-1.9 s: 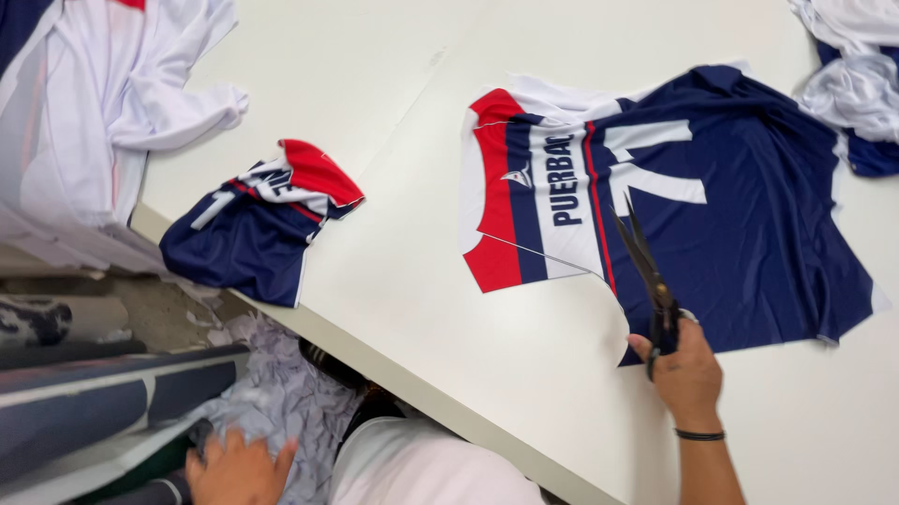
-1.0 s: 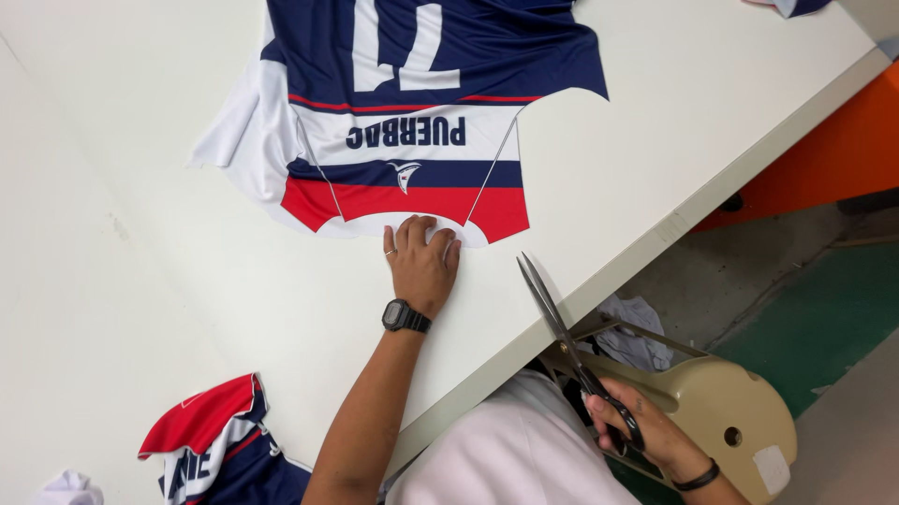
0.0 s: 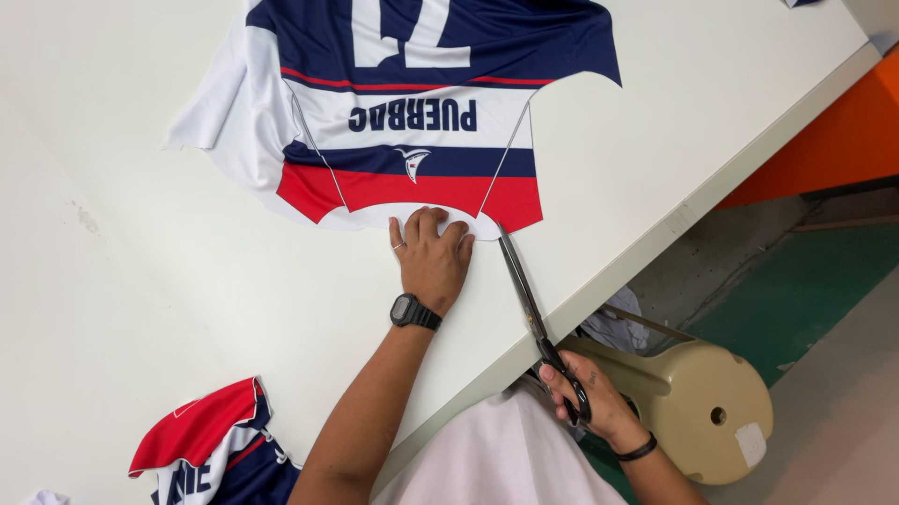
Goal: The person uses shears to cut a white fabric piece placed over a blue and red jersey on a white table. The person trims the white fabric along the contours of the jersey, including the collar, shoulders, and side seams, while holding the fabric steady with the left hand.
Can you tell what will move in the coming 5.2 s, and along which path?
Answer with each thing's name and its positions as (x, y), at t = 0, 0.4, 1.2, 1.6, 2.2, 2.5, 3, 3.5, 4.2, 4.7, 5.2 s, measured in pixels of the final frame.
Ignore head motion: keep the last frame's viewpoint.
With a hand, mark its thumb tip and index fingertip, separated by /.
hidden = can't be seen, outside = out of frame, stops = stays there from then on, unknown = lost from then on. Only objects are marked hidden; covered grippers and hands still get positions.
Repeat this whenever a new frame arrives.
black-handled metal shears: (538, 327) (546, 325) (557, 304) (558, 288) (570, 282) (575, 275) (574, 265) (576, 260) (574, 254) (574, 251) (631, 219)
right hand: (541, 363)/(546, 380) (550, 362)/(565, 381) (579, 336)/(589, 358) (576, 318)/(594, 337) (584, 315)/(606, 325) (593, 308)/(617, 318) (600, 295)/(619, 305) (609, 286)/(627, 297) (605, 281)/(627, 289) (611, 275)/(627, 288) (698, 242)/(698, 238)

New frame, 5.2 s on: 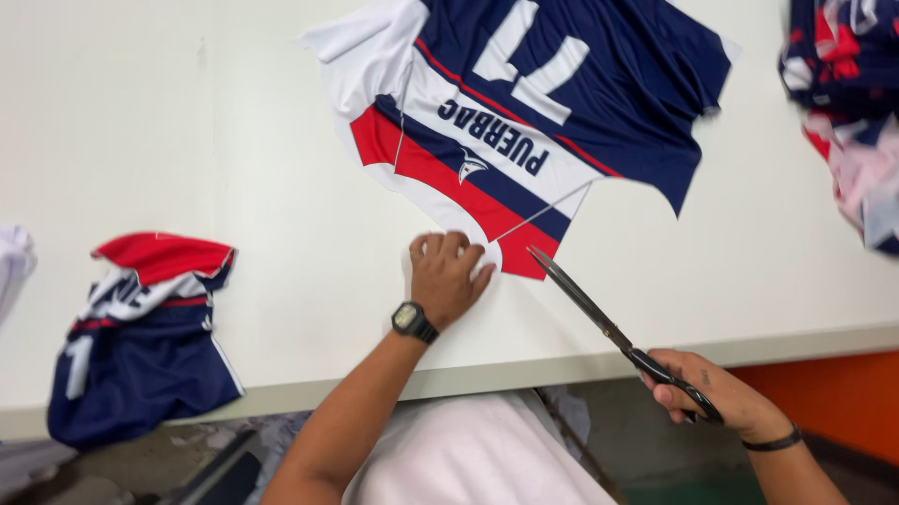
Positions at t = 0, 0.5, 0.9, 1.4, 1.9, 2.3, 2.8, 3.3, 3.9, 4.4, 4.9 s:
black-handled metal shears: (617, 337) (620, 226) (620, 200) (613, 199) (602, 187) (600, 184) (599, 182) (598, 182) (594, 186) (644, 237) (576, 339)
left hand: (489, 264)/(481, 253) (503, 253)/(494, 241) (508, 243)/(502, 247) (514, 245)/(507, 250) (510, 249)/(504, 253) (507, 248)/(497, 242) (499, 249)/(489, 230) (500, 248)/(490, 229) (497, 248)/(487, 229) (504, 249)/(492, 242) (489, 254)/(482, 242)
right hand: (659, 391)/(655, 389) (680, 235)/(682, 238) (690, 191)/(682, 201) (673, 189)/(675, 193) (654, 190)/(656, 182) (651, 188)/(654, 176) (652, 189)/(655, 173) (653, 189)/(659, 172) (644, 193)/(651, 174) (712, 243)/(704, 249) (601, 380)/(603, 393)

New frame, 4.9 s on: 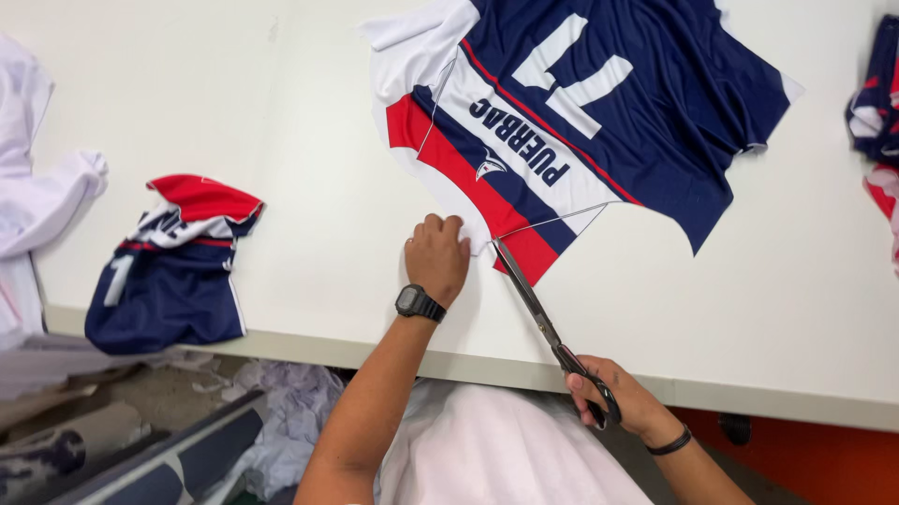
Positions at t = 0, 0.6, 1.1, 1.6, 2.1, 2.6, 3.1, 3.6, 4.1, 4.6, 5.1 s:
black-handled metal shears: (548, 331) (517, 345) (504, 325) (506, 320) (519, 318) (533, 315) (525, 305) (526, 303) (531, 300) (523, 280) (521, 273)
right hand: (567, 372)/(573, 388) (519, 388)/(524, 410) (499, 364)/(505, 388) (498, 352)/(510, 380) (511, 354)/(531, 380) (534, 356)/(558, 376) (532, 340)/(547, 364) (531, 336)/(550, 360) (533, 337)/(558, 357) (538, 314)/(554, 336) (531, 306)/(553, 327)

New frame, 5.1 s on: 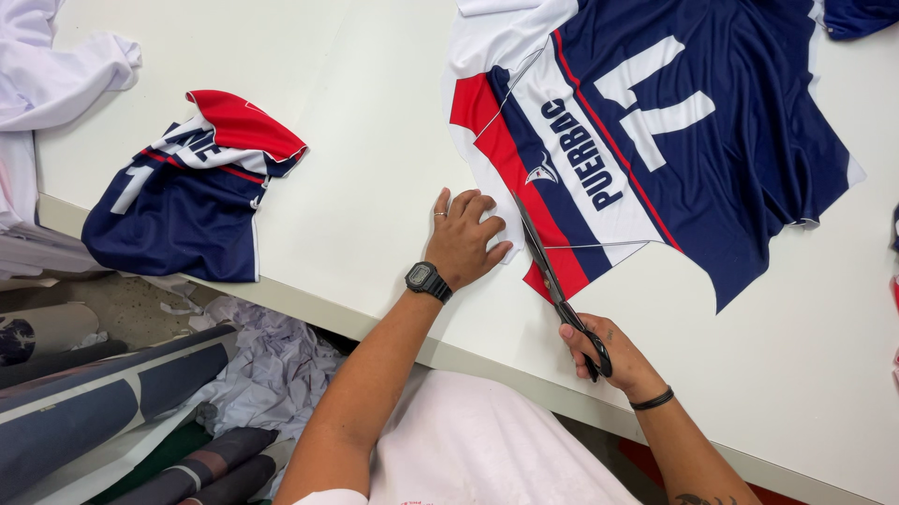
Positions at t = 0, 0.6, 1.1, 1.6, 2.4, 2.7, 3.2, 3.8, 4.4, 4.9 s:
black-handled metal shears: (553, 288) (558, 285) (554, 262) (553, 256) (555, 239) (553, 237) (555, 226) (562, 215) (566, 207) (562, 197)
right hand: (558, 322)/(571, 347) (560, 325)/(577, 344) (563, 294)/(576, 317) (564, 290)/(582, 313) (566, 276)/(587, 293) (565, 278)/(588, 292) (568, 255)/(591, 274) (578, 249)/(603, 263) (579, 242)/(607, 252) (586, 231)/(614, 243)

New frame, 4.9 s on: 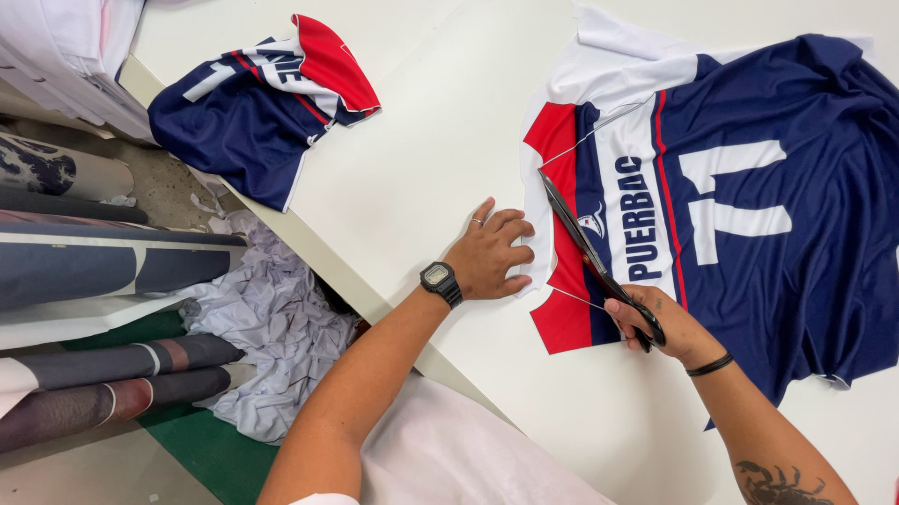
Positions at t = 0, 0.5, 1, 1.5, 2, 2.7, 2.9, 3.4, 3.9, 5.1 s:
black-handled metal shears: (593, 260) (593, 258) (597, 264) (528, 286) (517, 362) (401, 297) (394, 289) (396, 282) (396, 296) (562, 298)
navy, red and white PUERBAC 71 jersey panel: (716, 199) (716, 199) (716, 199) (721, 201) (727, 215) (715, 183) stops
left hand: (526, 281)/(521, 265) (525, 280)/(520, 265) (524, 263)/(519, 258) (460, 142)/(466, 121) (484, 215)/(509, 195) (461, 198)/(489, 163) (460, 196)/(486, 160) (461, 196)/(489, 159) (462, 196)/(491, 160) (480, 215)/(476, 208)
right hand: (602, 301)/(623, 323) (601, 298)/(625, 320) (611, 308)/(631, 327) (513, 332)/(558, 313) (457, 405)/(462, 403) (354, 321)/(334, 344) (348, 305)/(327, 331) (349, 289)/(329, 316) (353, 321)/(333, 336) (600, 343)/(602, 366)

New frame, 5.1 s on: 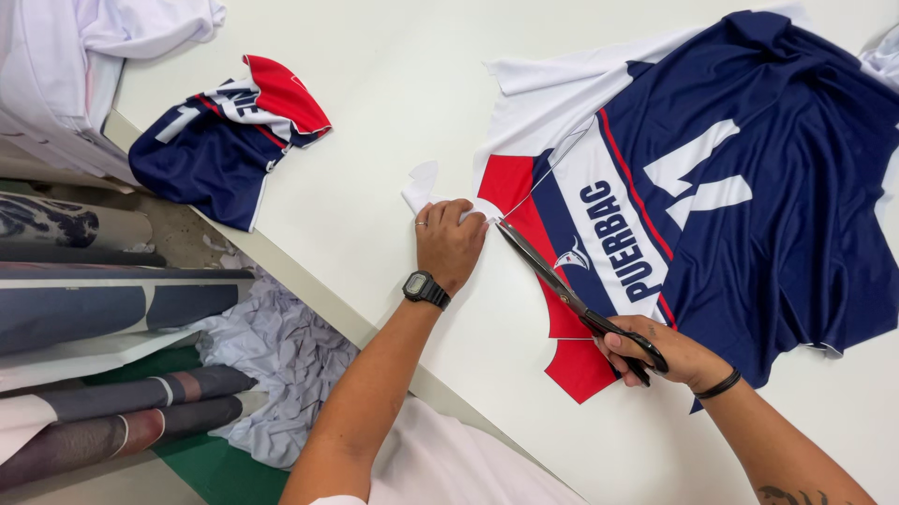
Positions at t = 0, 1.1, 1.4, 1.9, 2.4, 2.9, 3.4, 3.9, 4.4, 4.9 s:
black-handled metal shears: (566, 295) (565, 297) (567, 295) (569, 282) (581, 278) (585, 277) (589, 270) (588, 253) (593, 243) (588, 234)
right hand: (603, 332)/(610, 355) (584, 334)/(605, 361) (584, 331)/(610, 359) (588, 320)/(609, 342) (598, 317)/(627, 326) (604, 310)/(629, 325) (608, 307)/(632, 317) (610, 285)/(634, 295) (619, 277)/(645, 279) (614, 258)/(638, 267)

